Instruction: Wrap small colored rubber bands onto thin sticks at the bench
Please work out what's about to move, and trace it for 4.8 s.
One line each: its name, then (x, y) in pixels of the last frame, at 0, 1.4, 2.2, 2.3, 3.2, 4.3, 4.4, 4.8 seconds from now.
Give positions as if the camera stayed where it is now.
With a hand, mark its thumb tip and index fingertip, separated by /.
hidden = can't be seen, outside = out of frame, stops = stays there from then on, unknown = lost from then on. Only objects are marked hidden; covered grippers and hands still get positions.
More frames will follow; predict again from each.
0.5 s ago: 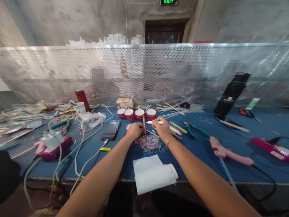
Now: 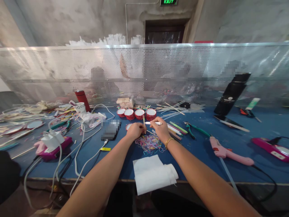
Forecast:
white marker pen: (154, 123) (155, 122) (154, 122) (154, 122) (153, 122) (157, 120) (159, 120) (155, 128)
left hand: (146, 129)/(145, 132) (146, 129)/(145, 132) (146, 129)/(145, 132) (146, 129)/(145, 132) (146, 129)/(145, 132) (146, 129)/(146, 132) (145, 127)/(145, 131) (144, 124)/(145, 126)
right hand: (151, 122)/(152, 125) (152, 120)/(154, 124) (151, 120)/(152, 123) (152, 120)/(153, 123) (150, 120)/(152, 124) (155, 118)/(156, 120) (155, 117)/(154, 119) (155, 130)/(152, 127)

